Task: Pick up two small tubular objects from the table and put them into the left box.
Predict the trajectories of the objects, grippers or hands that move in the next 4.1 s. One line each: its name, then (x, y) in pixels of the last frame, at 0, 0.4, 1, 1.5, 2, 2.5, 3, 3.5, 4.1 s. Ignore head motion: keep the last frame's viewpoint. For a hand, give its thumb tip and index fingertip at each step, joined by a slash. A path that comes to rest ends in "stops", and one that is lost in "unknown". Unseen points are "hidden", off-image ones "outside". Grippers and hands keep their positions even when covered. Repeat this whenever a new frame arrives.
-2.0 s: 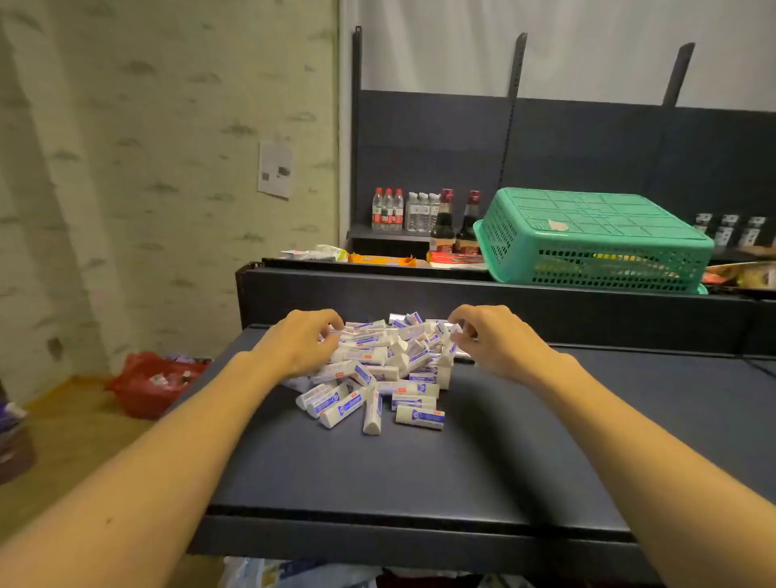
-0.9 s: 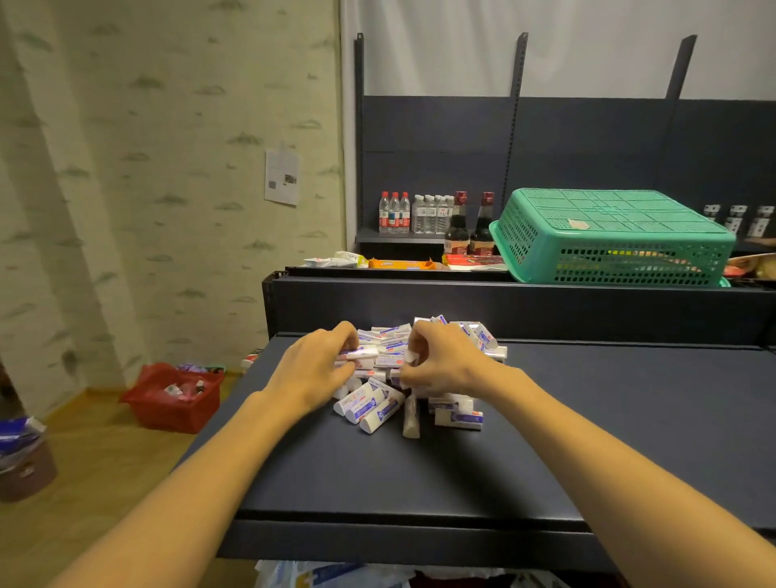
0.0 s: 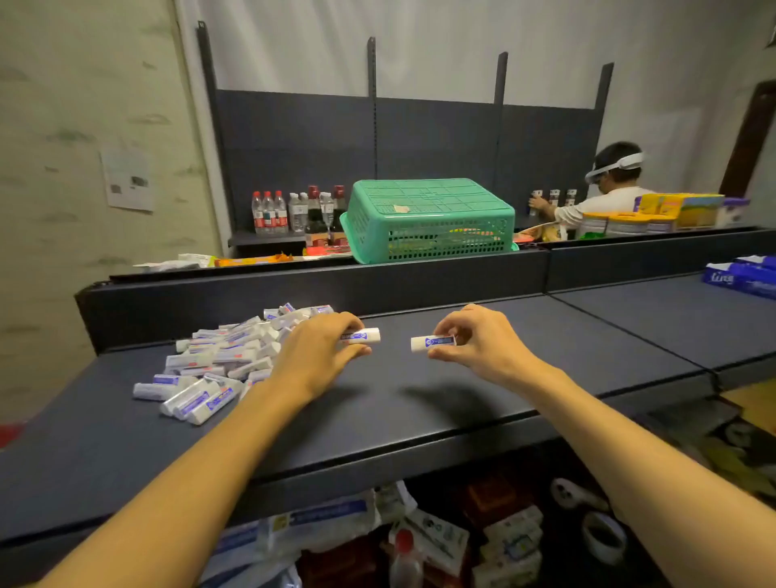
small white tube with blue label: (360, 336) (549, 366) (687, 314) outside outside (742, 262) (724, 262) stops
small white tube with blue label: (433, 343) (660, 357) (765, 313) outside outside outside outside (771, 263) (767, 264)
left hand: (368, 348)/(360, 334) (551, 371)/(540, 355) (690, 322)/(673, 314) outside/(764, 297) outside/(773, 284) (734, 264)/(720, 263) (715, 264)/(706, 266) stops
right hand: (428, 353)/(435, 340) (623, 364)/(620, 349) (734, 328)/(735, 319) outside outside outside (731, 271)/(726, 268) (718, 273)/(709, 268) (715, 273)/(709, 271)

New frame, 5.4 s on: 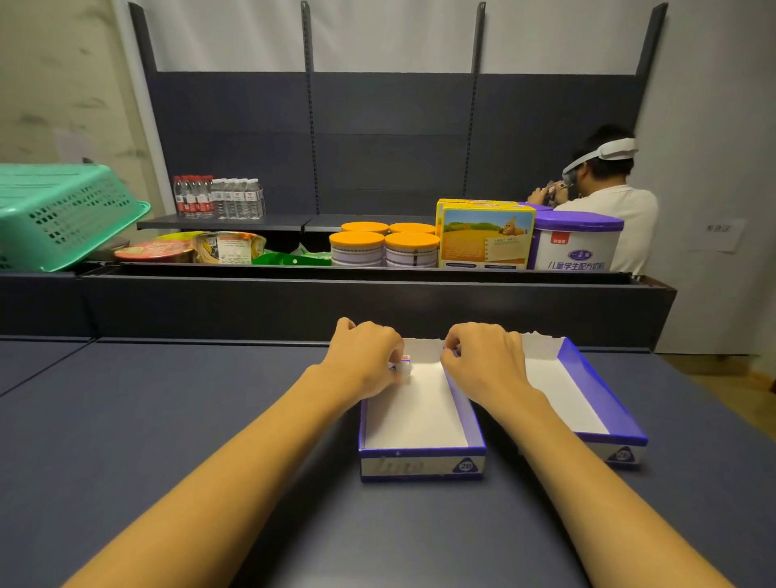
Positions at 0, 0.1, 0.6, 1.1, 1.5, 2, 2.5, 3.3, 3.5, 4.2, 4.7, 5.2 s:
left hand: (405, 362)/(400, 356) (405, 360)/(398, 355) (392, 364)/(397, 354) (384, 342)/(392, 330) (362, 338)/(365, 331) (408, 363)/(404, 349) (417, 343)/(414, 325) (400, 365)/(399, 353) (395, 360)/(401, 349) (257, 344)/(261, 334) outside outside
right hand: (439, 341)/(445, 340) (438, 343)/(444, 340) (439, 343)/(443, 339) (439, 342)/(443, 340) (442, 336)/(445, 336) (435, 338)/(438, 332) (438, 343)/(443, 338) (441, 344)/(445, 340) (440, 344)/(444, 341) (308, 308)/(312, 301) outside outside

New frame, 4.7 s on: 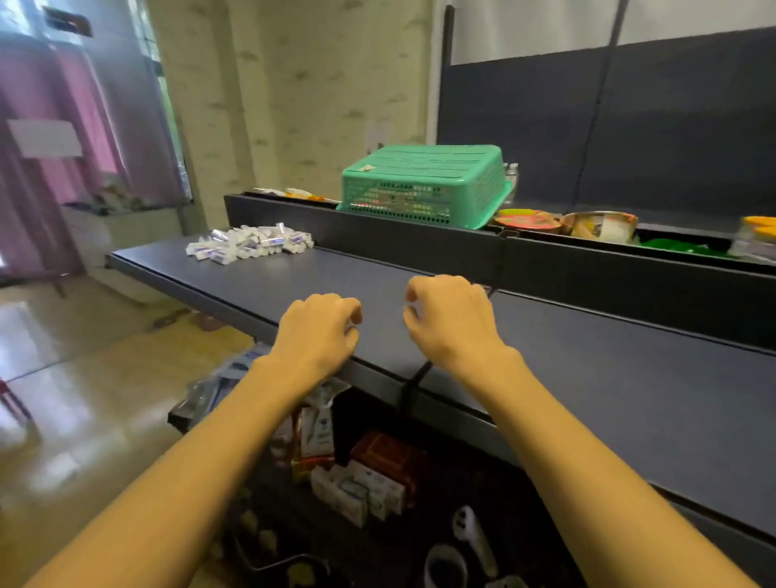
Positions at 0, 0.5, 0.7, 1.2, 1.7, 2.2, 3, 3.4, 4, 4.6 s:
small white tube with blue label: hidden hidden hidden (202, 250) (206, 246) (232, 262) (558, 388) outside outside outside
small white tube with blue label: hidden hidden hidden (211, 253) (211, 256) (230, 251) (619, 430) outside outside outside
left hand: (353, 320)/(359, 314) (229, 284)/(234, 282) (206, 259)/(212, 257) (203, 253)/(200, 248) (202, 245)/(206, 244) (226, 268)/(235, 262) (561, 401)/(572, 382) outside outside outside
right hand: (416, 299)/(415, 297) (268, 263)/(271, 261) (241, 245)/(245, 242) (208, 255)/(220, 253) (208, 256)/(220, 255) (227, 259)/(240, 257) (587, 432)/(615, 415) outside outside outside

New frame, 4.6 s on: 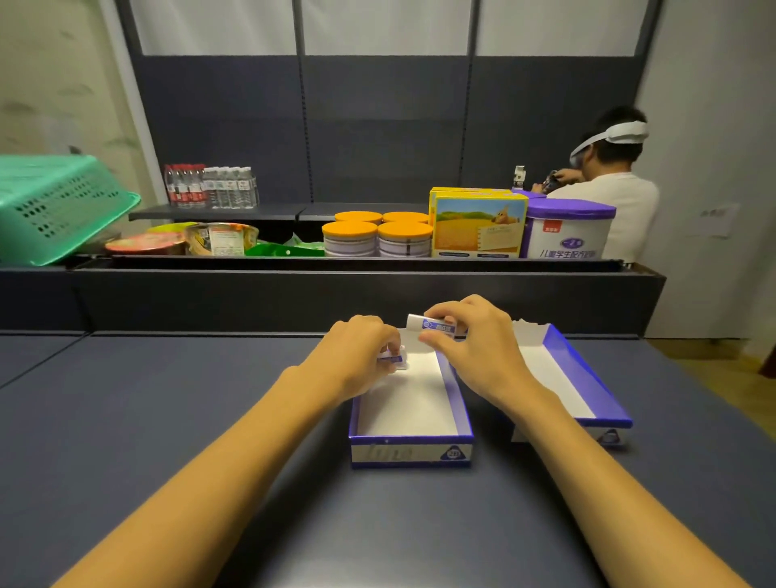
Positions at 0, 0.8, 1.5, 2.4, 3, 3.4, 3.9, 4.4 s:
small white tube with blue label: (432, 325) (438, 333) (444, 337) (379, 376) (379, 380) (379, 380) (379, 388) hidden
left hand: (400, 359)/(398, 347) (397, 368)/(394, 355) (383, 348)/(393, 327) (353, 346)/(353, 340) (358, 347)/(353, 338) (355, 346)/(352, 339) (251, 366)/(256, 351) outside
right hand: (420, 331)/(424, 313) (425, 336)/(433, 318) (429, 337)/(436, 319) (373, 382)/(376, 365) (384, 379)/(390, 363) (383, 379)/(390, 360) (299, 328)/(298, 320) outside

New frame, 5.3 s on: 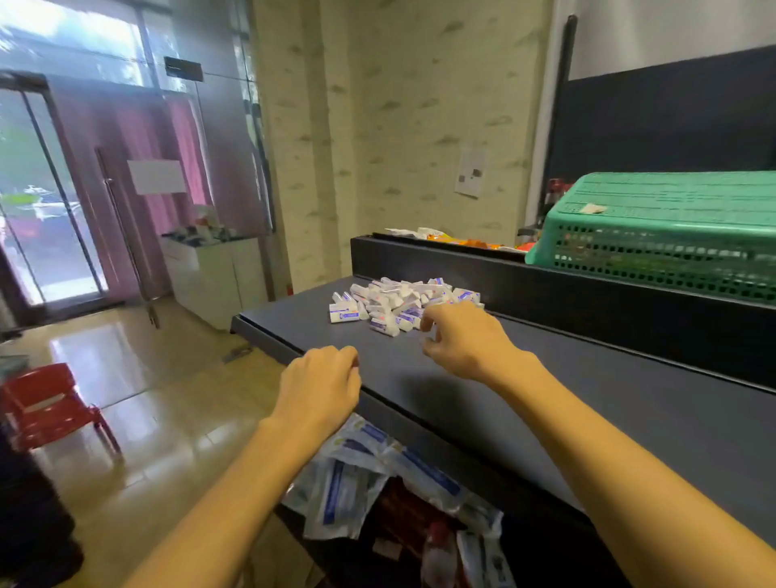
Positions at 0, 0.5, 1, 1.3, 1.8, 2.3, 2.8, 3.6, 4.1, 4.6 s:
small white tube with blue label: hidden (341, 311) (351, 307) (382, 318) (590, 441) outside hidden hidden hidden hidden
small white tube with blue label: hidden (364, 316) (374, 320) (411, 332) (715, 488) hidden hidden hidden hidden hidden
left hand: (355, 362)/(352, 360) (336, 309)/(340, 302) (358, 304)/(364, 300) (382, 322)/(396, 318) (609, 446)/(603, 429) outside unknown
right hand: (426, 337)/(424, 327) (370, 320)/(382, 309) (383, 332)/(392, 332) (423, 345)/(432, 340) (689, 484)/(687, 454) outside unknown

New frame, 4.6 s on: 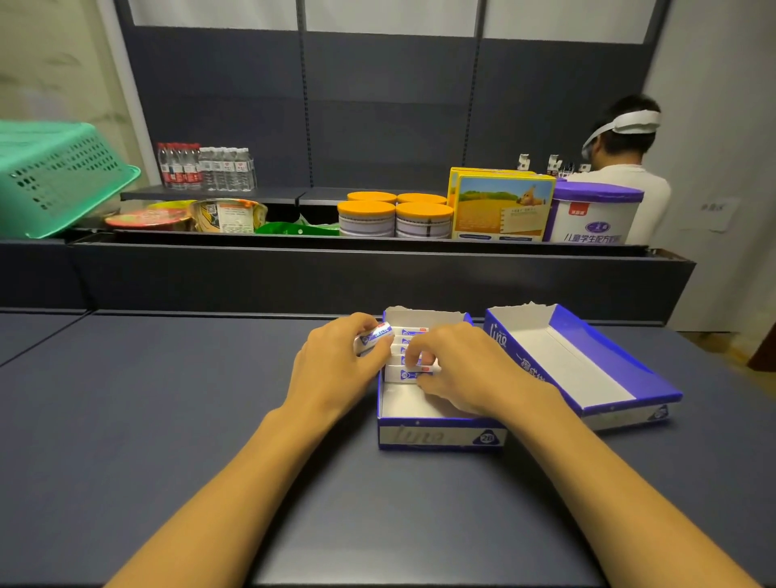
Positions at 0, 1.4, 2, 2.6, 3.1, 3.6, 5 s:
small white tube with blue label: (373, 337) (423, 362) (420, 387) (414, 390) hidden hidden hidden
left hand: (391, 335)/(378, 322) (418, 357)/(435, 347) (414, 384)/(417, 367) (415, 366)/(424, 341) (230, 368)/(230, 341) outside outside
right hand: (407, 375)/(403, 357) (449, 328)/(448, 323) (446, 333)/(447, 327) (433, 334)/(436, 323) (312, 321)/(307, 296) outside outside

